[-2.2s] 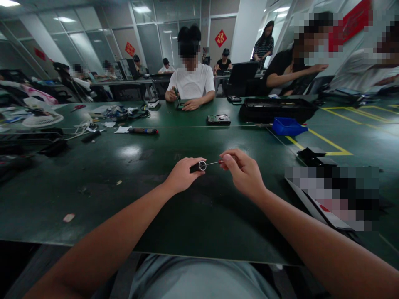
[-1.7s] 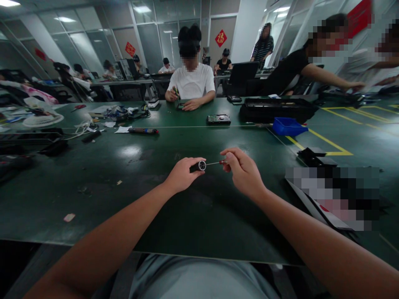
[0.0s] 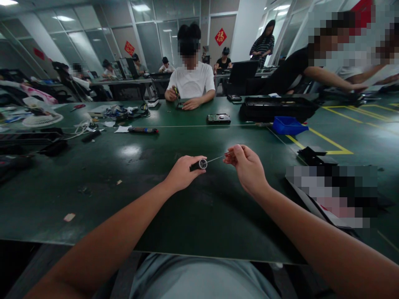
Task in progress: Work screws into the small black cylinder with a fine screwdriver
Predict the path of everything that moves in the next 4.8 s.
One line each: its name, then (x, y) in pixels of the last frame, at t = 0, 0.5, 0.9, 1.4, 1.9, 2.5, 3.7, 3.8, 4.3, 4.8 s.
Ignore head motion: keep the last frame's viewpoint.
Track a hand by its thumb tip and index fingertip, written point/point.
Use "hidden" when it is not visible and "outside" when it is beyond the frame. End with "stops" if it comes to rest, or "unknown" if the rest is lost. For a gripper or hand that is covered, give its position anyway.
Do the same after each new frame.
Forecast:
right hand: (234, 145)/(228, 151) (225, 151)/(224, 158) (225, 156)/(220, 159) (232, 145)/(227, 154) (230, 148)/(224, 152) (225, 155)/(219, 157) stops

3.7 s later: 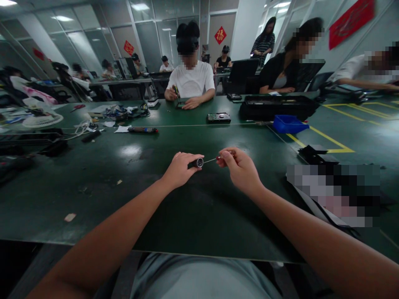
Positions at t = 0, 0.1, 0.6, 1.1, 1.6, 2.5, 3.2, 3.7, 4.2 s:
small black cylinder with silver rim: (196, 164) (196, 163) (196, 163) (196, 163) (196, 164) (197, 165) (190, 157) (186, 156) (182, 156)
left hand: (200, 167)/(204, 157) (200, 167)/(204, 157) (201, 167)/(204, 157) (201, 167)/(204, 157) (200, 169)/(204, 158) (200, 170)/(203, 159) (197, 158)/(194, 154) (204, 169)/(204, 164) (192, 158)/(192, 157)

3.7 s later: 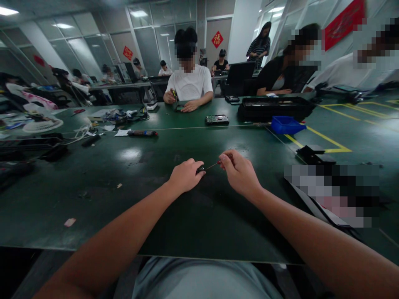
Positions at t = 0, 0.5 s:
left hand: (204, 171)/(203, 166) (191, 161)/(191, 159)

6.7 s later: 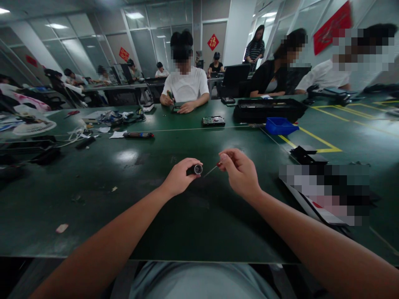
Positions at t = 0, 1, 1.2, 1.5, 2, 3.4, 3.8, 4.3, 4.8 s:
right hand: (221, 156)/(219, 158) (215, 160)/(224, 167) (213, 164)/(221, 169) (211, 167)/(217, 167) (218, 167)/(213, 164) (228, 147)/(222, 155) (232, 147)/(225, 152) (223, 155)/(220, 158) (222, 155)/(219, 158)

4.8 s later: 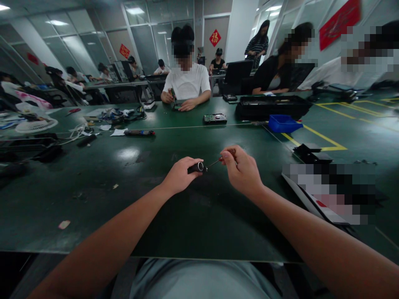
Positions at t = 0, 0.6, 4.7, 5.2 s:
small black cylinder with silver rim: (196, 167) (192, 165) (85, 149) (185, 154)
left hand: (201, 172)/(203, 161) (201, 166)/(198, 160) (87, 145)/(87, 140) (190, 161)/(191, 147)

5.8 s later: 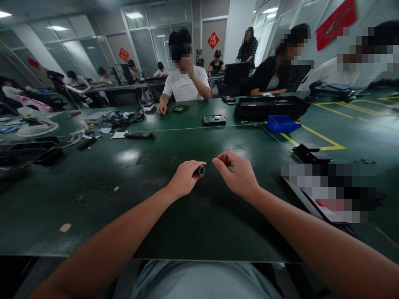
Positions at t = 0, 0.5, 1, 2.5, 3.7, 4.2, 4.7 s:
left hand: (200, 174)/(207, 166) (201, 173)/(205, 162) (201, 172)/(203, 161) stops
right hand: (214, 159)/(217, 165) (220, 156)/(218, 156) (221, 154)/(219, 154) (216, 162)/(210, 159) (227, 149)/(223, 152) (224, 152)/(220, 154) (217, 157)/(217, 159)

